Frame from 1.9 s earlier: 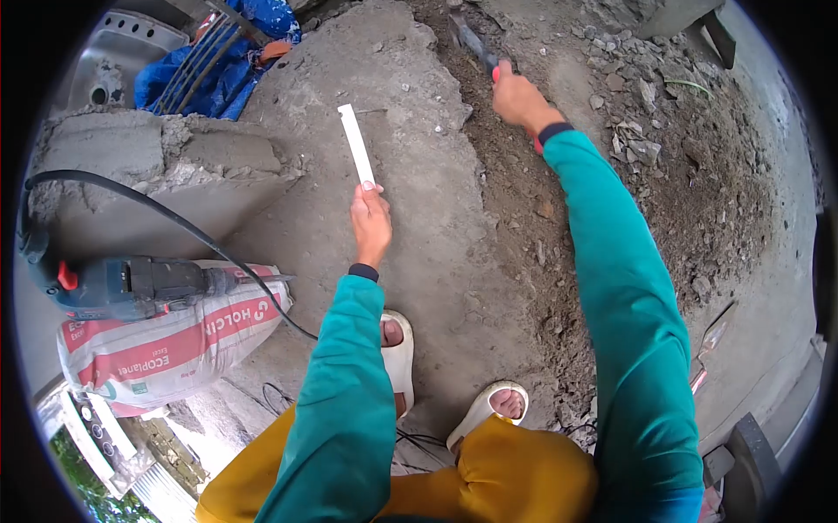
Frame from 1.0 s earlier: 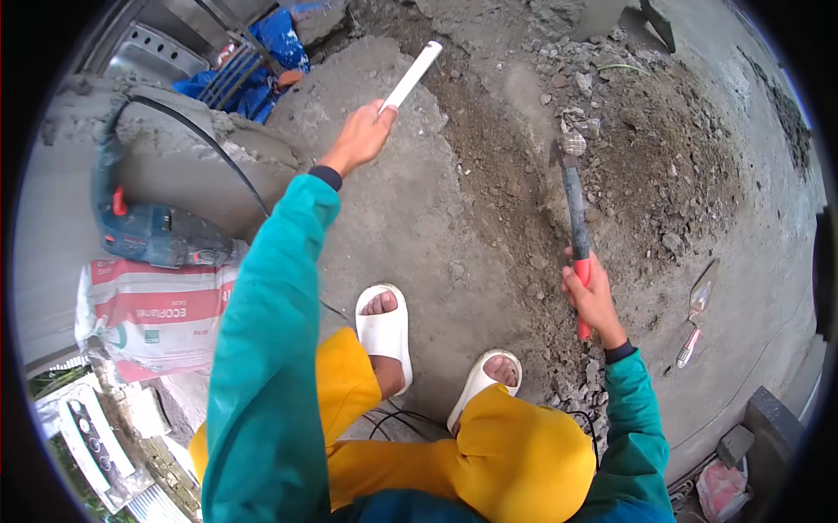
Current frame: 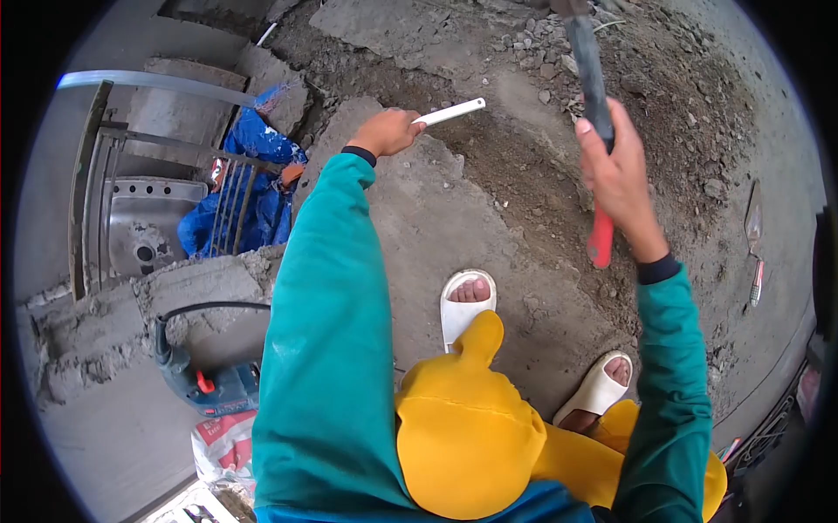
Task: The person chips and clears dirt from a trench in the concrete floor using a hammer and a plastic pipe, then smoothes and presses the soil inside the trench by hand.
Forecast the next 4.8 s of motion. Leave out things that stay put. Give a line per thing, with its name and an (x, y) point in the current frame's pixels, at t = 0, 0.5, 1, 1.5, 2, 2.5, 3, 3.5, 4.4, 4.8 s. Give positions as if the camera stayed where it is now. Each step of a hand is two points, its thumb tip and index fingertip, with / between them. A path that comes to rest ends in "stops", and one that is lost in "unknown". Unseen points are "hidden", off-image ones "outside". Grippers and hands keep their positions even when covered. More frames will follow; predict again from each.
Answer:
claw hammer with red and black handle: (598, 118) (533, 138) (508, 168) (505, 171) (502, 166) (478, 180) (475, 183) (519, 167) (508, 197) (500, 209)
short white plastic pipe: (443, 115) (440, 109) (446, 110) (446, 108) (442, 111) (444, 112) (434, 126) (448, 113) (461, 123) (444, 119)
left hand: (421, 124)/(415, 123) (419, 113)/(416, 108) (424, 109)/(423, 101) (422, 112)/(414, 109) (420, 112)/(414, 108) (425, 111)/(415, 105) (412, 125)/(407, 116) (430, 114)/(411, 118) (445, 121)/(425, 111) (431, 123)/(417, 112)
right hand: (582, 128)/(586, 111) (508, 138)/(522, 138) (480, 162)/(484, 168) (492, 166)/(489, 175) (481, 159)/(486, 165) (477, 165)/(484, 174) (467, 178)/(472, 187) (511, 158)/(509, 171) (496, 187)/(489, 194) (493, 201)/(491, 208)

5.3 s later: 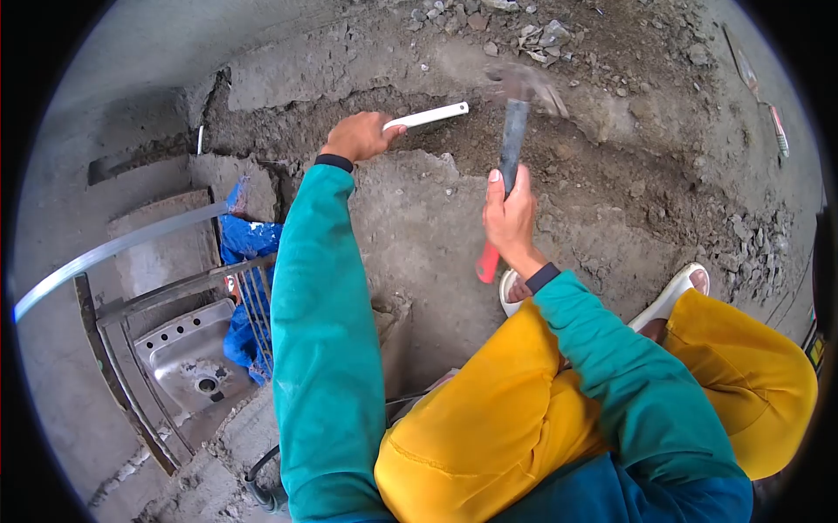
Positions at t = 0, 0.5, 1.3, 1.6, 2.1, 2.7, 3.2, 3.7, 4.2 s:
claw hammer with red and black handle: (508, 170) (489, 177) (504, 183) (507, 186) (527, 173) (505, 180) (502, 184) (520, 172) (551, 164)
short white plastic pipe: (422, 118) (423, 116) (430, 115) (433, 115) (418, 122) (419, 119) (419, 117) (421, 120) (422, 140)
left hand: (407, 128)/(385, 131) (407, 124)/(387, 121) (416, 114)/(392, 111) (416, 120)/(394, 116) (405, 120)/(391, 123) (335, 102)/(366, 114) (323, 103)/(365, 117) (328, 101)/(367, 122) (340, 150)/(360, 150)
right hand: (489, 175)/(497, 180) (489, 167)/(494, 176) (492, 169)/(495, 182) (498, 177)/(500, 189) (513, 166)/(516, 177) (503, 172)/(499, 178) (494, 171)/(493, 184) (505, 161)/(503, 178) (533, 157)/(541, 168)

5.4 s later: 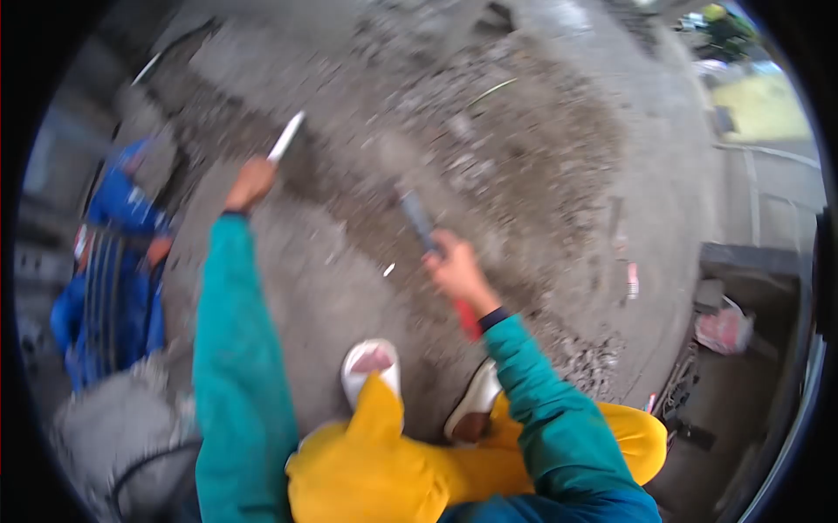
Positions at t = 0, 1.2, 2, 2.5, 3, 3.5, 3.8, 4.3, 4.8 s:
claw hammer with red and black handle: (435, 251) (419, 235) (416, 229) (423, 235) (419, 232) (372, 214) (297, 166) (326, 181) (296, 161)
short white plastic pipe: (283, 141) (274, 163) (300, 192) (260, 155) (249, 162) (180, 213) (184, 221) stops
left hand: (273, 174)/(268, 176) (282, 187)/(284, 204) (307, 215)/(316, 232) (272, 175)/(270, 187) (256, 182)/(254, 191) (213, 217)/(219, 226) (204, 229)/(206, 237) stops
right hand: (430, 256)/(433, 237) (409, 240)/(415, 220) (408, 237)/(412, 216) (413, 241)/(419, 220) (412, 239)/(416, 218) (383, 255)/(376, 238) (306, 192)/(312, 184) (342, 199)/(344, 183) (317, 181)/(314, 161)

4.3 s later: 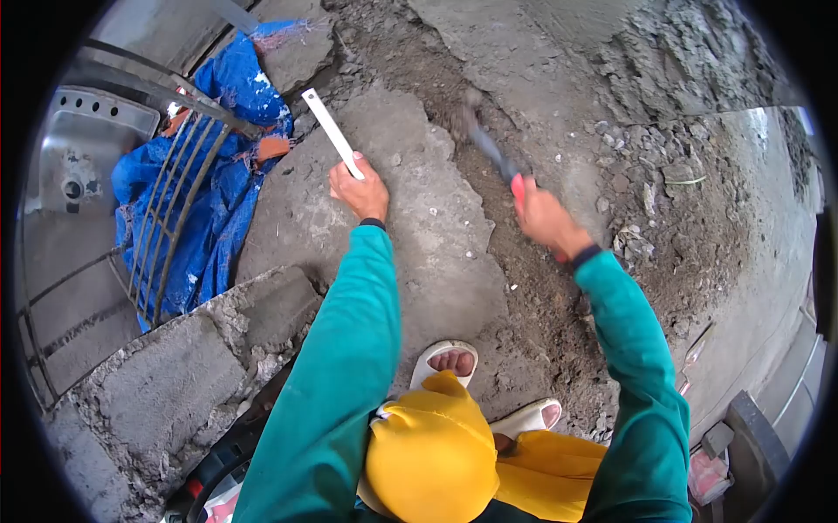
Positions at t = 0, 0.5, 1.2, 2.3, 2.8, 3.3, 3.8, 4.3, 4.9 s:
claw hammer with red and black handle: (511, 177) (505, 153) (484, 154) (524, 234) (577, 299) (485, 150) (573, 337) (448, 78) (567, 280)
right hand: (518, 205)/(526, 188) (519, 189)/(524, 165) (500, 192)/(508, 162) (532, 265)/(543, 235) (589, 334)/(596, 301) (493, 175)/(500, 155) (589, 362)/(590, 332) (469, 104)/(471, 93) (577, 318)/(583, 296)

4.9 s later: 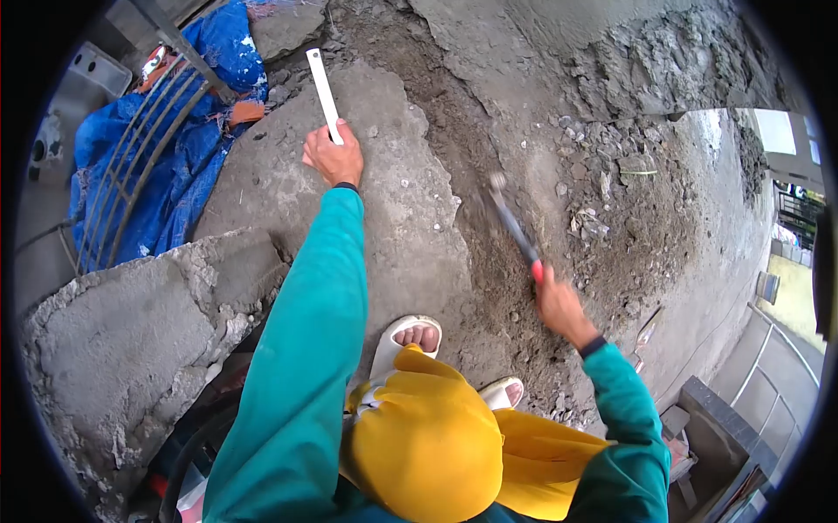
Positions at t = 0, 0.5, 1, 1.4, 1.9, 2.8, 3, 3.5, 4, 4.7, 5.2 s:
claw hammer with red and black handle: (530, 255) (465, 94) (516, 195) (551, 311) (463, 113) (562, 339) (526, 214) (555, 352) (492, 184) (572, 365) (483, 191)
right hand: (541, 290)/(545, 269) (481, 128)/(486, 114) (522, 228)/(529, 217) (561, 338)/(567, 321) (482, 142)/(486, 133) (566, 361)/(574, 347) (534, 252)/(542, 241) (564, 369)/(570, 359) (498, 216)/(507, 210) (577, 385)/(583, 372) (487, 220)/(498, 214)

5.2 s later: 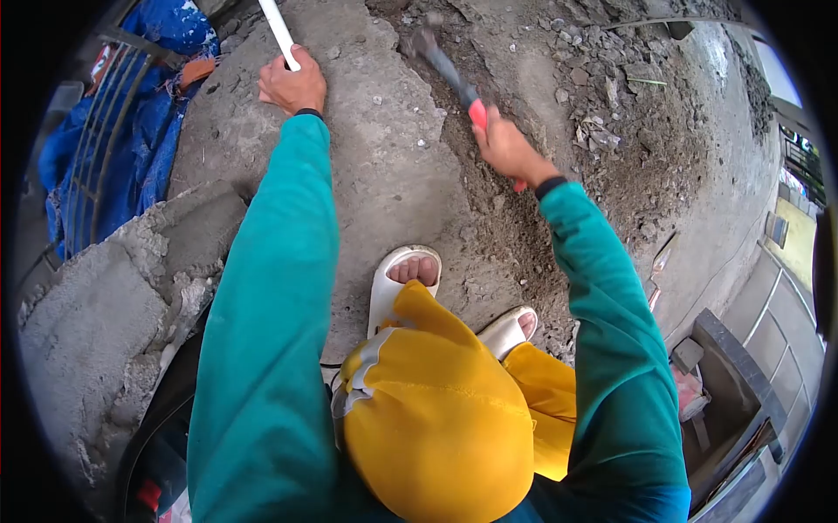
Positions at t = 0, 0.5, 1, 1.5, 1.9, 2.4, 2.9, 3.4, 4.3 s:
claw hammer with red and black handle: (470, 99) (566, 240) (447, 52) (565, 205) outside (484, 102) (543, 141) (465, 63) (556, 163)
right hand: (479, 130)/(492, 124) (577, 268)/(582, 255) (456, 80)/(466, 76) (573, 226)/(578, 214) (423, 10)/(429, 10) (501, 137)/(506, 119) (556, 175)/(560, 148) (476, 90)/(485, 77) (569, 199)/(575, 171)

